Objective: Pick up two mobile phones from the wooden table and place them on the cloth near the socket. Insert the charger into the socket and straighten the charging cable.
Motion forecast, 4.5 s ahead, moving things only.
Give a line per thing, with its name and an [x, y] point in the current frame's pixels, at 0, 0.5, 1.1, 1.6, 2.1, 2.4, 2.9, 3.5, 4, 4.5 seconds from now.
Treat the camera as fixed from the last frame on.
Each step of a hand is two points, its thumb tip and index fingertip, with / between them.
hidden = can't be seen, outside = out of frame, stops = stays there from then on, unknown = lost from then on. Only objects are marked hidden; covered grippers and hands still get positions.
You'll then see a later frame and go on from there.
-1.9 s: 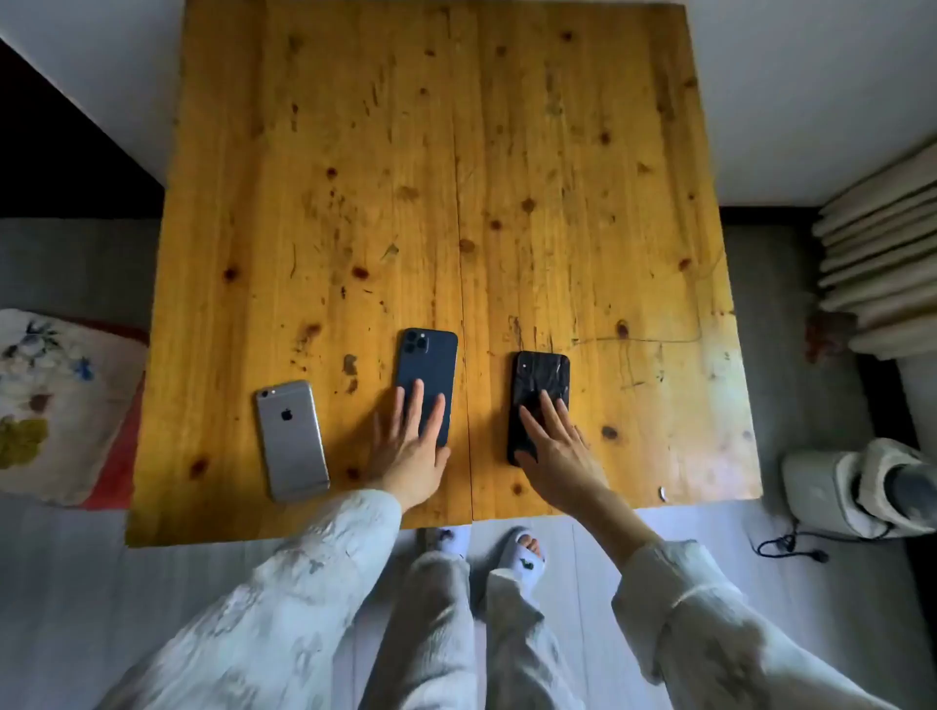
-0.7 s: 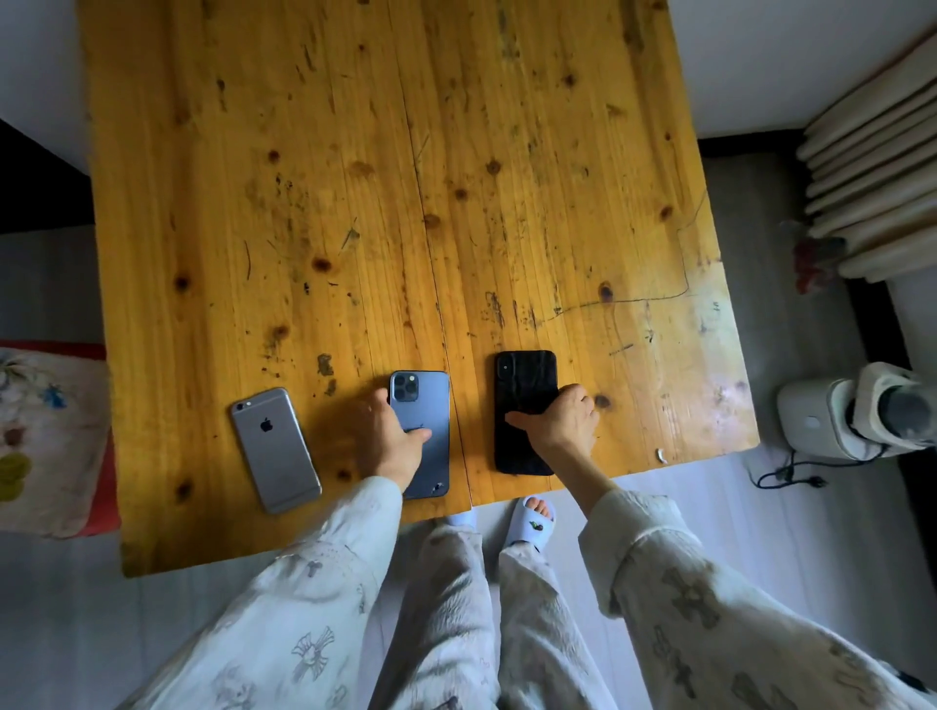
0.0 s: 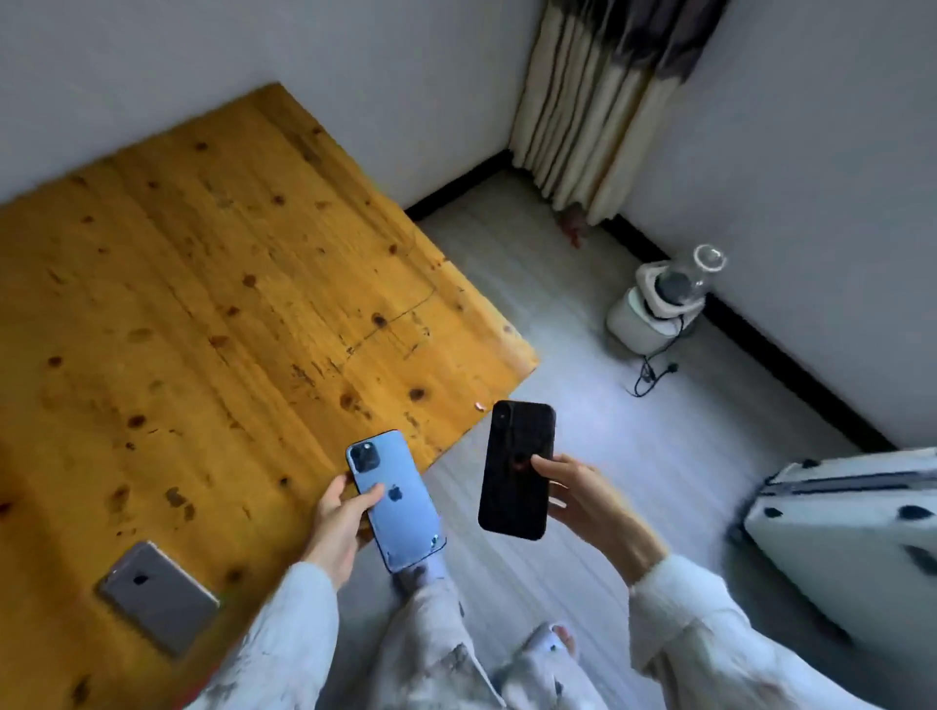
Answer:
blue phone: [397, 499] [882, 672] outside outside hidden hidden hidden hidden outside outside
black phone with red spider emblem: [517, 468] outside outside outside hidden hidden hidden hidden outside outside
left hand: [387, 485]/[377, 465] [852, 632]/[854, 608] outside outside outside unknown
right hand: [527, 463]/[527, 461] outside outside outside unknown

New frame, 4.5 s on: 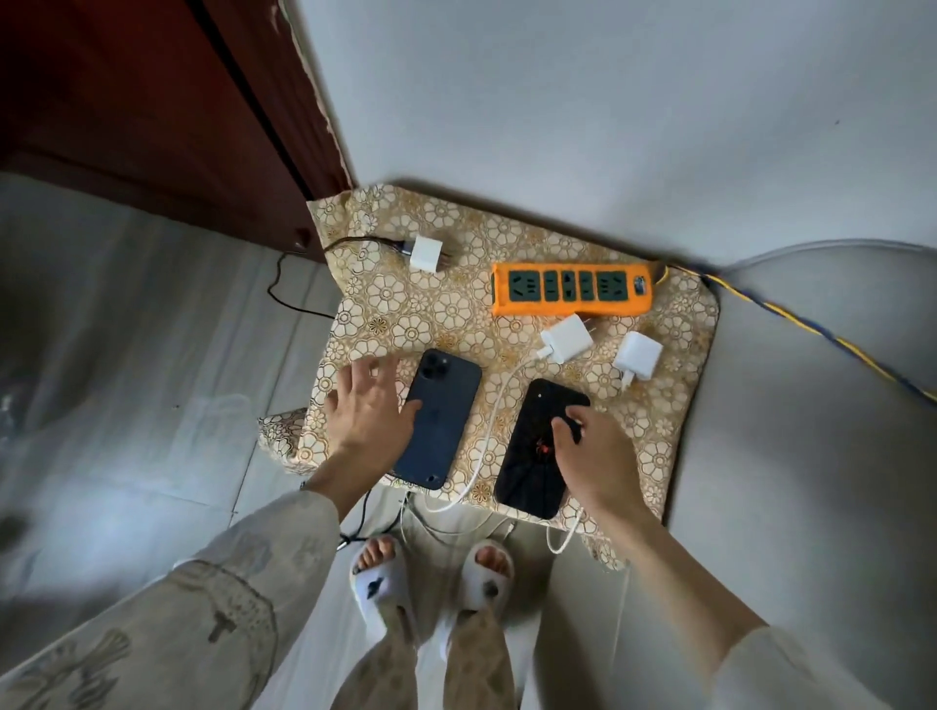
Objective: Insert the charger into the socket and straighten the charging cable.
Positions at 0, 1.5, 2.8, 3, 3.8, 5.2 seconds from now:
small white charger: [426, 253] [538, 259] [536, 283] stops
black multi-head charging cable: [274, 285] [397, 231] [391, 273] [388, 277] [396, 262] [330, 281]
left hand: [423, 399]/[393, 344] [439, 445]/[388, 333] [439, 448]/[385, 335] [440, 446]/[386, 333] [442, 434]/[400, 333] unknown
right hand: [557, 413]/[567, 403] [535, 267]/[531, 239] [531, 303]/[535, 266] [527, 300]/[524, 263] [395, 286]/[382, 235] unknown

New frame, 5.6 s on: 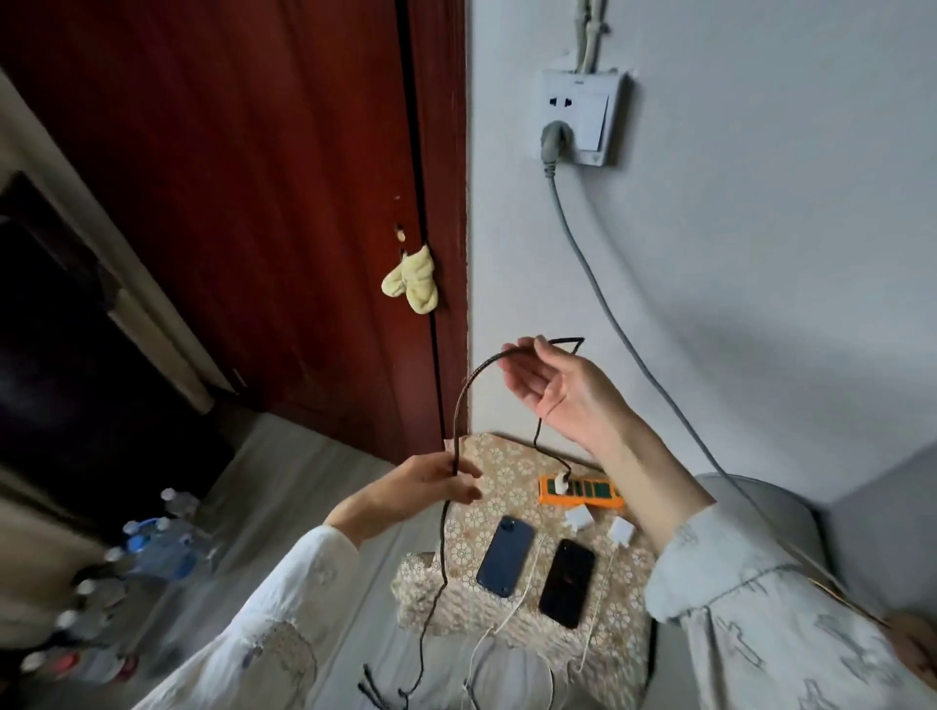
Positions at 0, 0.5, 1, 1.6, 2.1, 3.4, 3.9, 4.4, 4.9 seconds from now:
black multi-head charging cable: [461, 398] [477, 246] [492, 307] [441, 349] [420, 303] [487, 365] [472, 401] [498, 439] [455, 464]
left hand: [474, 479]/[481, 478] [444, 323]/[460, 338] [450, 355]/[462, 348] [393, 287]/[413, 292] [341, 325]/[348, 345] [451, 362]/[463, 390] [439, 423]/[441, 445] [430, 339]/[450, 343] [468, 391]/[472, 384]
right hand: [531, 340]/[522, 344] [449, 441]/[445, 417] [481, 322]/[465, 332] [451, 383]/[430, 417] [496, 354]/[478, 368] [524, 381]/[527, 396] [557, 337]/[557, 330] [472, 387]/[453, 388] [490, 351]/[478, 371]

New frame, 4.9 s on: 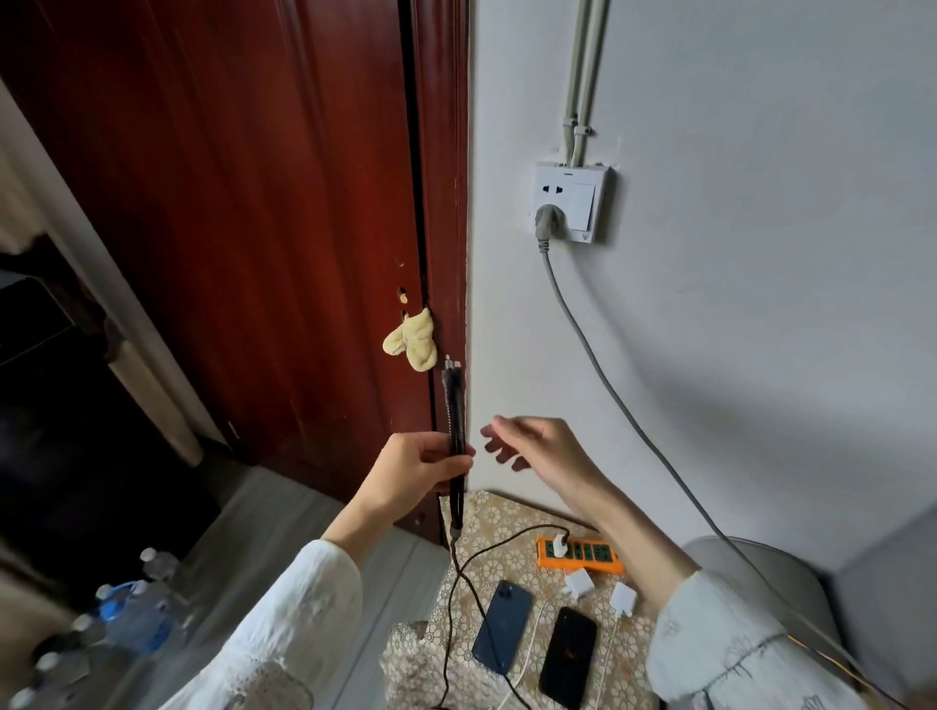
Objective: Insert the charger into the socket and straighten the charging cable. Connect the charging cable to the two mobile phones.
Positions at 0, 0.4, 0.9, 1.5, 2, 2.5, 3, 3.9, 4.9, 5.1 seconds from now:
blue phone: [502, 627] [502, 627] [502, 627] [502, 627] [502, 627] [502, 627] [500, 622] [472, 608] [479, 613] [481, 616]
black multi-head charging cable: [455, 534] [468, 549] [479, 561] [438, 663] [421, 670] [390, 602] [410, 612] [415, 606] stops
left hand: [468, 459]/[472, 452] [478, 496]/[486, 481] [412, 489]/[380, 477] [373, 601]/[394, 589] [361, 577]/[360, 583] [366, 607]/[369, 610] [395, 623]/[405, 618] [434, 627]/[442, 618] [438, 635]/[442, 639] [440, 634]/[440, 643]
right hand: [490, 420]/[478, 438] [469, 425]/[468, 435] [482, 447]/[483, 452] [485, 553]/[482, 566] [484, 597]/[492, 616] [433, 567]/[423, 567] [481, 599]/[535, 602] [460, 587]/[464, 609] [464, 599]/[471, 614] [463, 602]/[470, 618]

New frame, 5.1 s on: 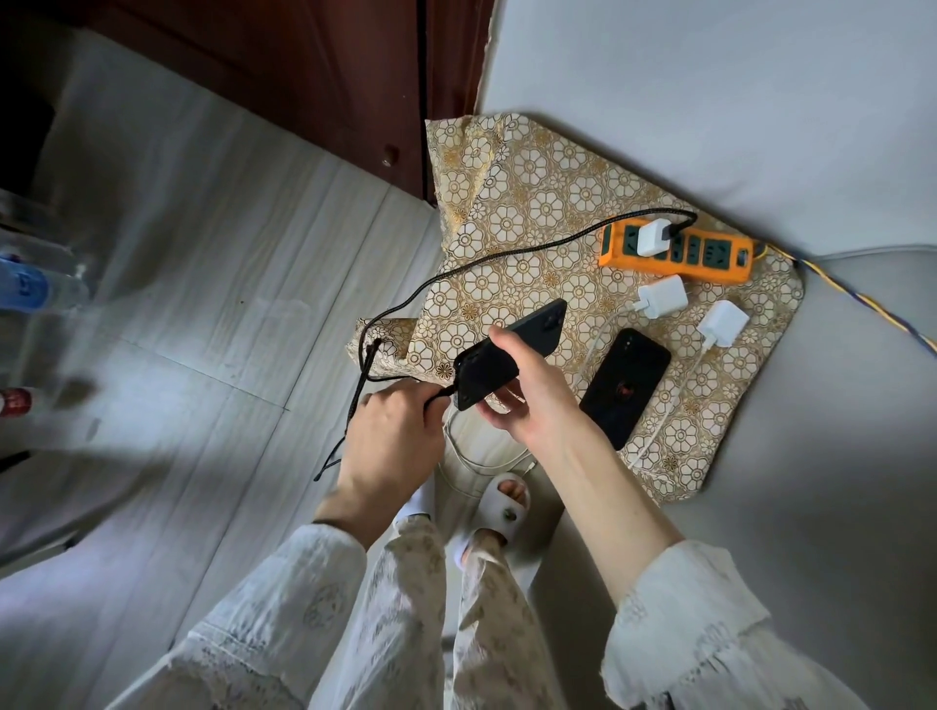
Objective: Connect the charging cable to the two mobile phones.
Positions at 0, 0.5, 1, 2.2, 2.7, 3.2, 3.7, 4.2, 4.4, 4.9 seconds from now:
blue phone: [509, 354] [504, 330] [480, 317] [472, 322] stops
black multi-head charging cable: [395, 307] [400, 308] [409, 283] stops
large white charger: [662, 297] [662, 297] [662, 297] [710, 265] [710, 239] [693, 242] stops
white charging cable: [490, 466] [490, 466] [490, 466] [705, 385] [705, 356] [704, 357] [707, 352] [719, 343] [694, 371] [627, 439]
left hand: [439, 389]/[437, 397] [436, 393]/[420, 363] [407, 385]/[423, 327] [531, 385]/[520, 297] [530, 383]/[520, 297] [534, 384]/[526, 298] [534, 383]/[523, 298] [530, 379]/[523, 296] [532, 379]/[522, 294] [502, 419]/[537, 370]
right hand: [481, 334]/[490, 355] [461, 327]/[517, 339] [445, 320]/[523, 310] [695, 289]/[719, 249] [701, 267]/[713, 221] [689, 264]/[697, 219] [684, 269]/[688, 226] [703, 279]/[704, 262] [706, 345]/[652, 359] [608, 429]/[591, 435]

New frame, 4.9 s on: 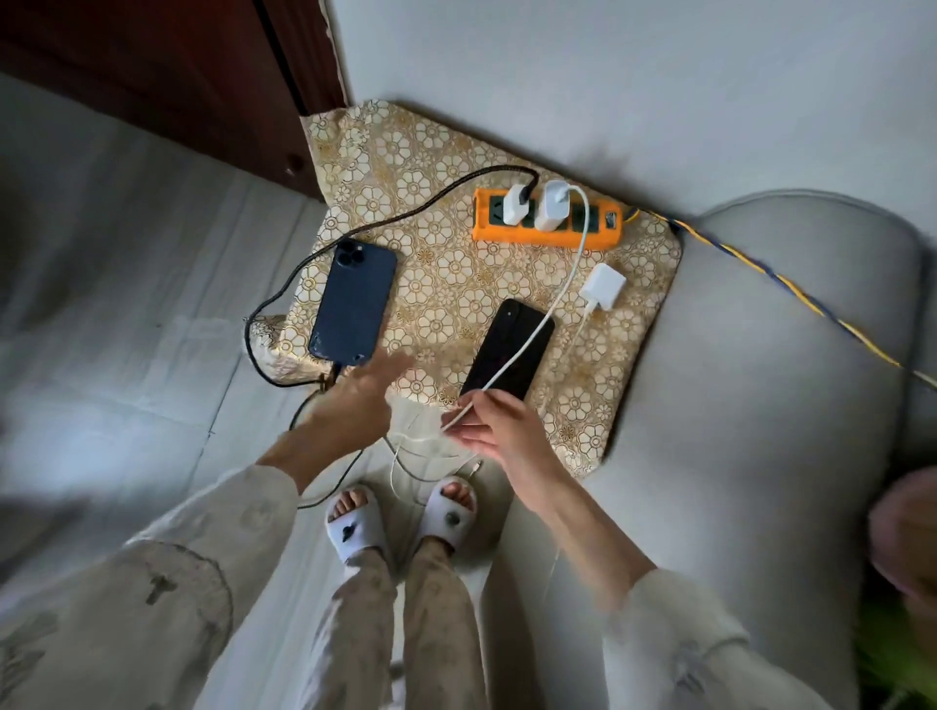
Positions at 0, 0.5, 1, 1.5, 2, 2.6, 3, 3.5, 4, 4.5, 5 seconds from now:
white charging cable: [476, 398] [345, 458] [451, 495] [294, 457] hidden hidden hidden hidden hidden hidden outside
left hand: [374, 399]/[411, 347] [345, 435]/[360, 458] [351, 442]/[389, 410] [307, 561]/[378, 612] unknown
right hand: [472, 395]/[454, 402] [444, 496]/[418, 453] [441, 500]/[409, 507] [691, 439]/[541, 459] outside unknown

